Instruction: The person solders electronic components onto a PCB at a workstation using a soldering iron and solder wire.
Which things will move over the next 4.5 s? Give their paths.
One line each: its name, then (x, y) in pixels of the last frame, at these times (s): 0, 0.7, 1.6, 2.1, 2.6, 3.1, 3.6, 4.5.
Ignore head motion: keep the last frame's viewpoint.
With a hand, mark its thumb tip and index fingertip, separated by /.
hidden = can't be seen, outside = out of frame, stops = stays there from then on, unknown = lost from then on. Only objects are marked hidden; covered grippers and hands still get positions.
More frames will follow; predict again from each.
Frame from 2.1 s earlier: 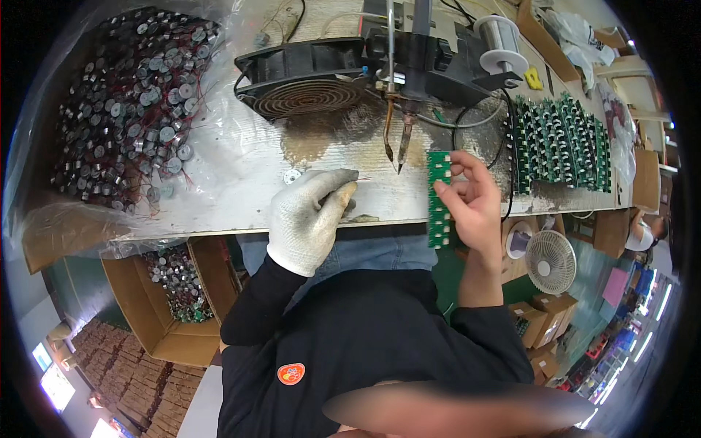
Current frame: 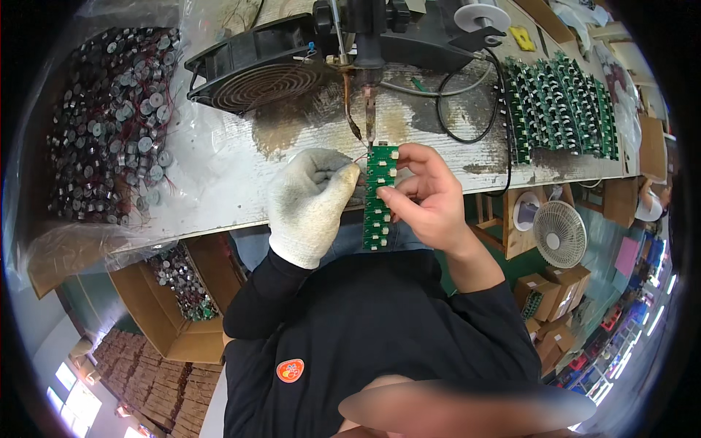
green circuit board strip: (380, 197) (379, 195) (397, 161) (397, 160) (398, 160) (396, 162) (393, 161) (379, 178)
left hand: (350, 170)/(346, 166) (350, 175)/(337, 160) (173, 126)/(164, 114) (195, 169)/(190, 166) (200, 214)/(179, 202) (220, 147)/(209, 140) (258, 172)/(260, 163) (353, 154)/(353, 161)
right hand: (385, 194)/(391, 152) (384, 193)/(391, 152) (396, 164)/(410, 114) unknown

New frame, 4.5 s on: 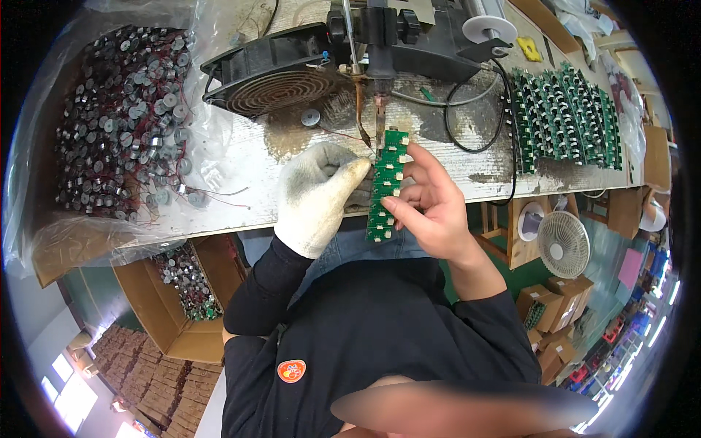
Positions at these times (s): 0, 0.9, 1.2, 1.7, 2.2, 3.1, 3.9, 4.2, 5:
green circuit board strip: (387, 186) (387, 190) (389, 190) (386, 189) (406, 154) (395, 166) (391, 173) stops
left hand: (362, 162)/(361, 168) (365, 168)/(363, 173) (369, 167)/(365, 170) (356, 168)/(354, 169) (221, 213)/(222, 188) (318, 186)/(316, 181) (364, 173)/(360, 175) (365, 172)/(363, 175) (361, 168)/(359, 173)
right hand: (391, 205)/(404, 146) (391, 209)/(405, 147) (393, 209)/(407, 147) (388, 207)/(403, 146) (404, 177)/(425, 118) (394, 194)/(410, 136) (389, 202)/(404, 142) unknown

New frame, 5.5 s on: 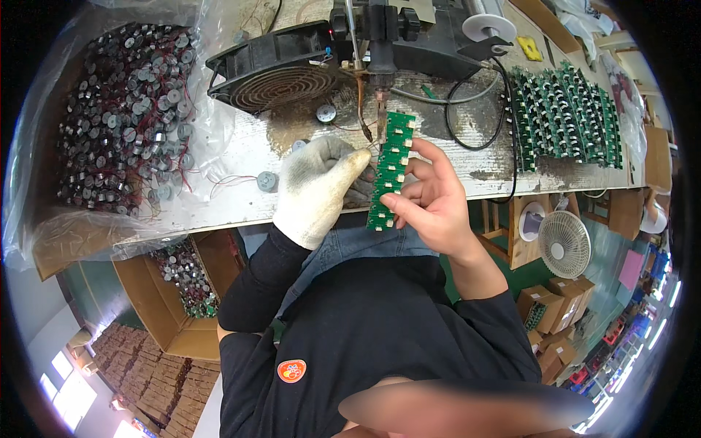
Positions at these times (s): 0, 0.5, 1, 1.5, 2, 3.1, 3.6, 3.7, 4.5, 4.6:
green circuit board strip: (392, 171) (390, 171) (400, 160) (400, 159) (396, 159) stops
left hand: (362, 154)/(361, 161) (360, 154)/(358, 161) (296, 191)/(265, 178) (242, 179)/(233, 178) (292, 172)/(293, 158) (357, 159)/(359, 161) (356, 163)/(359, 164) (357, 164)/(359, 165) (365, 163)/(365, 167) (366, 164)/(365, 165)
right hand: (390, 200)/(404, 141) (388, 202)/(403, 142) (396, 185)/(412, 133) (397, 183)/(415, 130) (391, 193)/(411, 129) (388, 196)/(414, 123) stops

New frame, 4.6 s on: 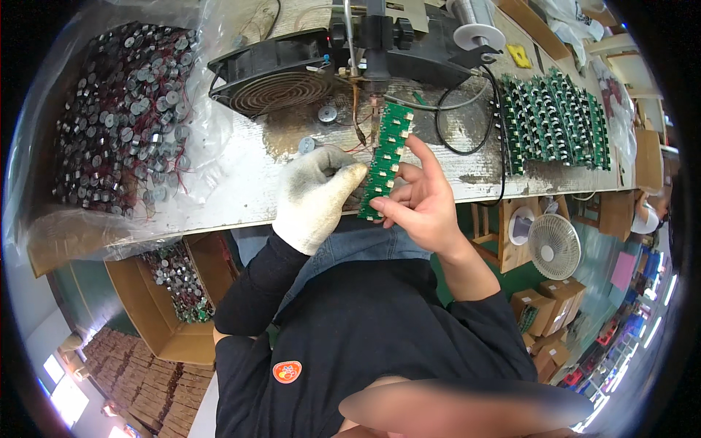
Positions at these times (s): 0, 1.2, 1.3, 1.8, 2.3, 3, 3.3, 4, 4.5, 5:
green circuit board strip: (386, 161) (400, 143) (402, 144) (398, 142) (399, 143) (393, 144) stops
left hand: (358, 169)/(357, 170) (184, 168)/(179, 159) (172, 161)/(166, 155) (115, 171)/(122, 158) (204, 155)/(193, 147) (291, 171)/(292, 147) (330, 178)/(328, 166) (352, 175)/(351, 175) (353, 170)/(348, 170) (349, 175)/(346, 172)
right hand: (380, 205)/(403, 134) (391, 176)/(416, 123) (392, 176)/(416, 123) (390, 175)/(414, 122) (390, 176)/(415, 122) (385, 183)/(408, 126) (384, 187)/(405, 125) (385, 190)/(400, 130) stops

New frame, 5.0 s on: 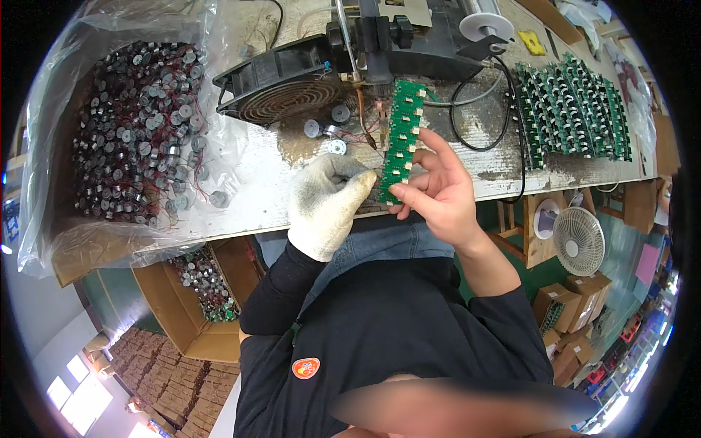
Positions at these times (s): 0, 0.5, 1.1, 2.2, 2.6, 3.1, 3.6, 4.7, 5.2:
green circuit board strip: (402, 142) (401, 145) (403, 144) (418, 131) (420, 131) (416, 130) (410, 133) (407, 125) (407, 123)
left hand: (365, 177)/(362, 173) (365, 170)/(359, 170) (370, 169)/(361, 169) (230, 187)/(215, 200) (215, 188)/(209, 191) (253, 176)/(243, 167) (333, 179)/(331, 175) (369, 174)/(367, 175) (367, 171)/(367, 172)
right hand: (399, 190)/(414, 127) (399, 193)/(414, 131) (400, 192)/(415, 131) (411, 166)/(427, 116) (412, 169)/(428, 115) (409, 170)/(424, 116) (405, 176)/(418, 120) (404, 175)/(419, 112) (404, 174)/(420, 111)

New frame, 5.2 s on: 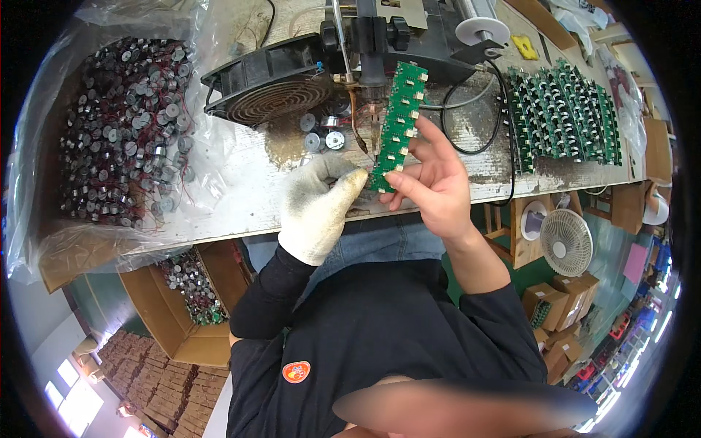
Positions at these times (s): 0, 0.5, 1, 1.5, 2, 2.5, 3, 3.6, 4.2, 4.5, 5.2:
green circuit board strip: (399, 126) (398, 132) (400, 131) (405, 125) (410, 123) (410, 123) (408, 124) (402, 126) (402, 118) (408, 115) (409, 112)
round wired buzzer: hidden hidden hidden hidden hidden (154, 217) (232, 191) hidden hidden hidden hidden
left hand: (357, 173)/(357, 175) (360, 170)/(361, 174) (362, 169)/(362, 173) (298, 179)/(283, 167) (195, 170)/(179, 170) (143, 220)/(144, 209) (201, 178)/(192, 175) (281, 180)/(276, 165) (360, 180)/(365, 181) (343, 166)/(343, 168) (363, 174)/(369, 177)
right hand: (394, 177)/(411, 114) (393, 183)/(410, 120) (396, 182)/(413, 119) (399, 175)/(416, 113) (405, 167)/(421, 115) (404, 168)/(420, 113) (403, 168)/(419, 113) (398, 173)/(412, 115) (396, 167)/(413, 107) (400, 163)/(421, 104) (401, 161)/(422, 101)

